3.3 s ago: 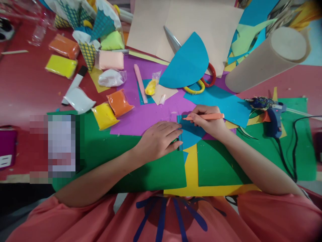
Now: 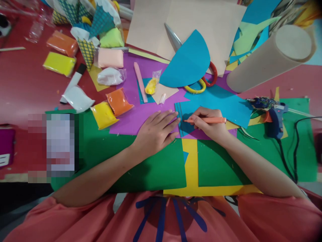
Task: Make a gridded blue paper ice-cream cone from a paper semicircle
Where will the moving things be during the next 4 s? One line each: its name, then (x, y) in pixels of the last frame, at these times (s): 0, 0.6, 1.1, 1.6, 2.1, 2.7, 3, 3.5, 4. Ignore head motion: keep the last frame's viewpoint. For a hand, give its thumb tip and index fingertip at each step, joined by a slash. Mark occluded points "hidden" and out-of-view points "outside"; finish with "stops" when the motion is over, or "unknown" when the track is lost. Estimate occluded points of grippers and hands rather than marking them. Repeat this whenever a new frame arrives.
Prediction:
orange marker pen: (206, 120) (208, 121) (206, 123) (205, 124) (205, 124) (205, 126) (207, 124) (218, 116) (208, 117)
blue paper piece with drawn lines: (189, 120) (188, 117) (187, 118) (187, 118) (187, 118) (187, 118) (187, 118) (189, 132) (189, 134)
left hand: (176, 132)/(181, 120) (176, 131)/(179, 117) (177, 132)/(179, 121) (177, 132)/(179, 121) (177, 132)/(180, 121) (176, 131)/(179, 121) (176, 131)/(179, 121) (181, 141)/(184, 132) (183, 147)/(187, 128)
right hand: (191, 117)/(193, 124) (192, 116)/(193, 124) (192, 120)/(192, 127) (190, 121)/(190, 128) (191, 120)/(192, 128) (190, 126)/(198, 132) (194, 124)/(195, 130) (203, 107)/(200, 116) (192, 111)/(192, 118)

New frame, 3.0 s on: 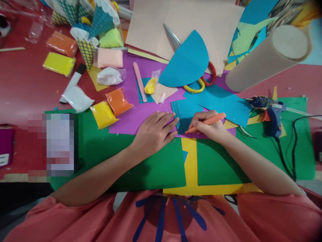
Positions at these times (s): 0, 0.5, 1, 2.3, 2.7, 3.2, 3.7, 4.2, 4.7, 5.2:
orange marker pen: (206, 123) (217, 115) (207, 116) (205, 118) (204, 117) (210, 116) (203, 117) (203, 117) (211, 117) (203, 118)
blue paper piece with drawn lines: (187, 117) (189, 131) (188, 133) (188, 133) (188, 133) (187, 127) (187, 127) (187, 127) (186, 122) (186, 122)
left hand: (176, 130)/(178, 120) (180, 140)/(184, 131) (182, 146)/(187, 127) (182, 142)/(182, 130) (181, 140)/(182, 131) (179, 138)/(181, 126) (179, 136)/(181, 126) (178, 136)/(181, 126) (177, 134)/(180, 122) (177, 134)/(180, 123)
right hand: (193, 123)/(194, 129) (202, 106)/(199, 115) (191, 110)/(191, 117) (190, 114)/(192, 121) (189, 113)/(189, 119) (195, 109)/(192, 116) (188, 113)/(189, 119) (188, 113)/(189, 119) (194, 110)/(193, 118) (188, 113)/(190, 119)

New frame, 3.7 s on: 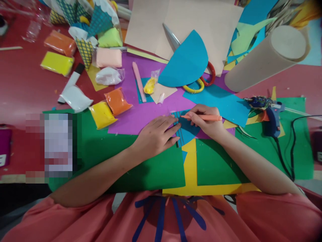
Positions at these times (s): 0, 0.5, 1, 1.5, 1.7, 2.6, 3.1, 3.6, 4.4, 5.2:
orange marker pen: (202, 117) (202, 117) (210, 117) (202, 118) (204, 118) (205, 120) (204, 121) (204, 123) (203, 127) (209, 114)
blue paper piece with drawn lines: (186, 127) (186, 127) (186, 122) (185, 122) (185, 122) (185, 121) (184, 119) (184, 119) (184, 119) (188, 131)
left hand: (178, 136)/(180, 126) (177, 136)/(180, 126) (176, 134)/(179, 122) (176, 134)/(179, 123) (176, 134)/(178, 123) (175, 132)/(179, 122) (174, 131)/(178, 121) (175, 132)/(178, 121) (174, 131)/(178, 122) (179, 140)/(183, 132)
right hand: (187, 113)/(189, 119) (188, 113)/(189, 119) (194, 110)/(192, 118) (187, 113)/(189, 119) (189, 116)/(191, 122) (191, 118)/(192, 126) (189, 118)/(191, 125) (189, 121)/(195, 129) (189, 127)/(196, 134) (195, 107)/(194, 115)

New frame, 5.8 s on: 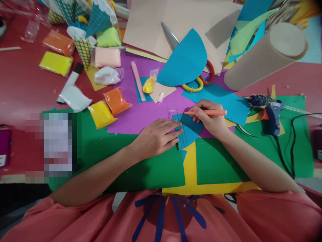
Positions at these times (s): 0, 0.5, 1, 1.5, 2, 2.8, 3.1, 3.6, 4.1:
orange marker pen: (205, 113) (206, 113) (206, 113) (213, 113) (205, 114) (210, 113) (206, 118) (204, 117) (209, 115)
blue paper piece with drawn lines: (188, 130) (188, 130) (188, 130) (187, 127) (186, 125) (185, 122) stops
left hand: (178, 138)/(183, 132) (178, 138)/(183, 132) (178, 137)/(183, 132) (177, 135)/(182, 130) (176, 134)/(180, 127) (175, 132)/(180, 121) stops
right hand: (191, 107)/(191, 114) (192, 108)/(192, 116) (193, 110)/(196, 119) (198, 106)/(196, 115) (191, 108)/(193, 118) (196, 108)/(195, 116) (191, 112)/(195, 122) (190, 113)/(193, 121) (195, 112)/(195, 119)

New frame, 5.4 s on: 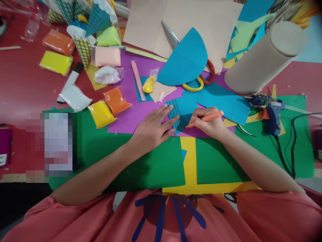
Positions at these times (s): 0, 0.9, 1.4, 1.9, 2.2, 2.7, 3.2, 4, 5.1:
orange marker pen: (205, 120) (212, 112) (206, 112) (207, 112) (205, 112) (212, 111) (205, 114) (211, 113) (209, 114)
blue paper piece with drawn lines: (183, 116) (186, 130) (186, 130) (186, 130) (186, 130) (185, 128) (185, 126) (184, 122) (184, 121)
left hand: (173, 129)/(178, 117) (178, 140)/(185, 129) (178, 140)/(184, 129) (179, 140)/(185, 129) (179, 140)/(185, 128) (178, 138)/(184, 127) (177, 136)/(183, 124) (175, 132)/(181, 119) (174, 132)/(180, 119)
right hand: (191, 119)/(197, 127) (193, 105)/(189, 112) (188, 108)/(188, 118) (188, 109)/(188, 118) (188, 109)/(187, 117) (193, 105)/(193, 112) (187, 109)/(193, 115) (192, 107)/(198, 116) (190, 113)/(197, 121)

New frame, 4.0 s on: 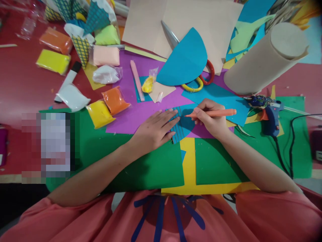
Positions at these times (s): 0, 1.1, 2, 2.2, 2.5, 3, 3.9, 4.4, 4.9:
orange marker pen: (211, 114) (208, 114) (204, 118) (204, 119) (204, 120) (208, 117) (205, 114) stops
blue paper piece with drawn lines: (184, 122) (183, 122) (182, 119) (182, 119) (182, 119) (182, 119) (183, 131) stops
left hand: (174, 132)/(180, 120) (174, 132)/(180, 119) (173, 131)/(179, 118) (173, 131)/(179, 118) (174, 132)/(179, 118) (173, 131)/(180, 118) (177, 140)/(183, 129) stops
right hand: (191, 108)/(197, 117) (189, 113)/(197, 121) (186, 115)/(195, 123) (187, 118)/(197, 123) (188, 120)/(200, 124) (191, 117)/(199, 124) (187, 110)/(190, 117) (187, 110)/(191, 119) (188, 112)/(192, 119)

